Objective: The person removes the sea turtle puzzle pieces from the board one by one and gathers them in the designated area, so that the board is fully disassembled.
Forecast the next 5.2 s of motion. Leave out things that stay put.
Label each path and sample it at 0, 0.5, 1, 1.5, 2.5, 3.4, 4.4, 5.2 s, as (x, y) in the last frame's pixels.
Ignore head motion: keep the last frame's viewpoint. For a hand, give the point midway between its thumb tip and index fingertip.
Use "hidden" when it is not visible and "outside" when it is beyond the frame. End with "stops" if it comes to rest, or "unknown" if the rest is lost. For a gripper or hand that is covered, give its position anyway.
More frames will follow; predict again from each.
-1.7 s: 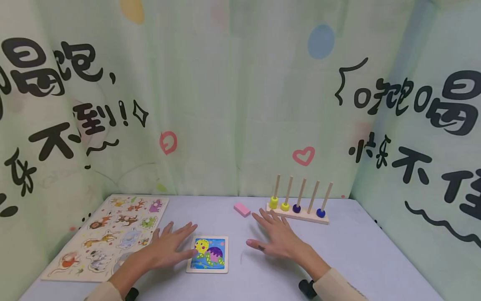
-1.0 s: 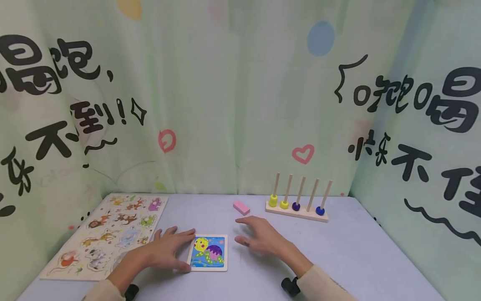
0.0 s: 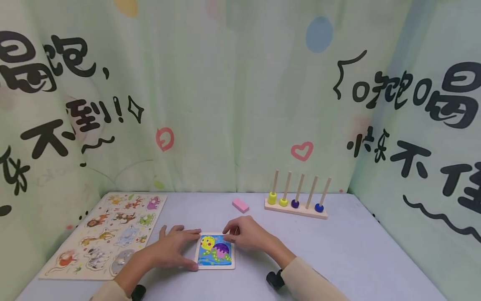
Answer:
right hand: (230, 236) (216, 235) (213, 236) stops

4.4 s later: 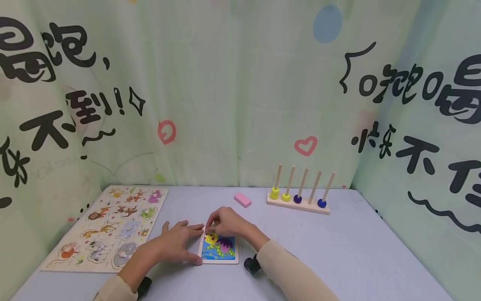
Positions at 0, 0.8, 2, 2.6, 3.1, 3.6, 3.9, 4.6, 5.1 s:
corner puzzle piece with yellow turtle face: (210, 237) (210, 237) (210, 237) (210, 235) (210, 234) (210, 232) (218, 230) (250, 233) (255, 235)
right hand: (214, 230) (213, 231) (214, 229) (214, 228) (214, 227) (215, 224) (225, 222) (255, 225) (259, 226)

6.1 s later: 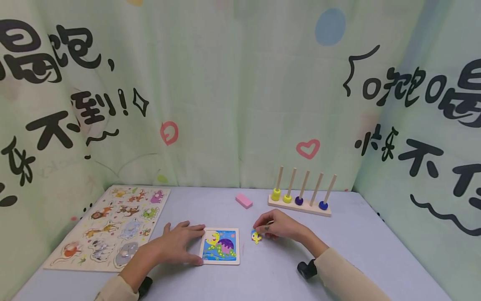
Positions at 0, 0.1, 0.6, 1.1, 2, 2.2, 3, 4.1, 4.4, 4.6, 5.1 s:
right hand: (262, 227) (261, 227) (240, 228) (224, 231) (222, 233) (222, 233) (224, 228) stops

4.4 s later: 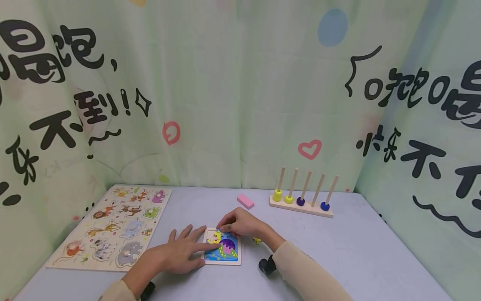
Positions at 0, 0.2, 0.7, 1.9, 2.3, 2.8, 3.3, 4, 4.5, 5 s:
yellow and blue edge puzzle piece: (222, 236) (221, 236) (222, 234) (274, 238) stops
right hand: (226, 227) (226, 227) (227, 226) (276, 231) (275, 231) (277, 230) (261, 227) (236, 232) stops

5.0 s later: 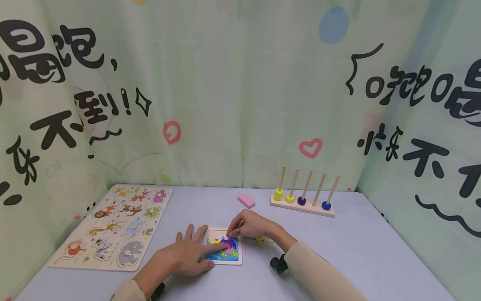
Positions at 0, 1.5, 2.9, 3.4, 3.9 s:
blue corner puzzle piece with pink spot: (234, 237) (238, 232) (290, 239) stops
right hand: (236, 233) (245, 224) (293, 231) (293, 232) (286, 228)

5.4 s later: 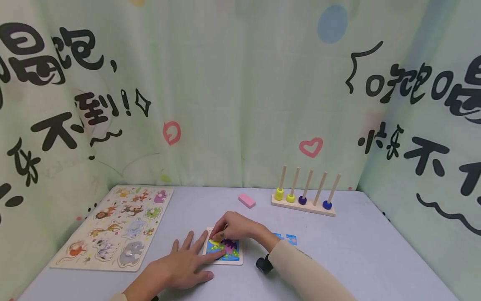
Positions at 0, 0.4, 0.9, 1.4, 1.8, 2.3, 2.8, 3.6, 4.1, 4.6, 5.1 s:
puzzle piece with yellow turtle neck: (215, 245) (215, 245) (214, 246) (214, 245) (215, 244) (215, 240) (235, 237) (262, 250) stops
right hand: (221, 237) (220, 237) (220, 237) (220, 236) (219, 235) (222, 232) (241, 229) (266, 239) (266, 239) (266, 239) (252, 233)

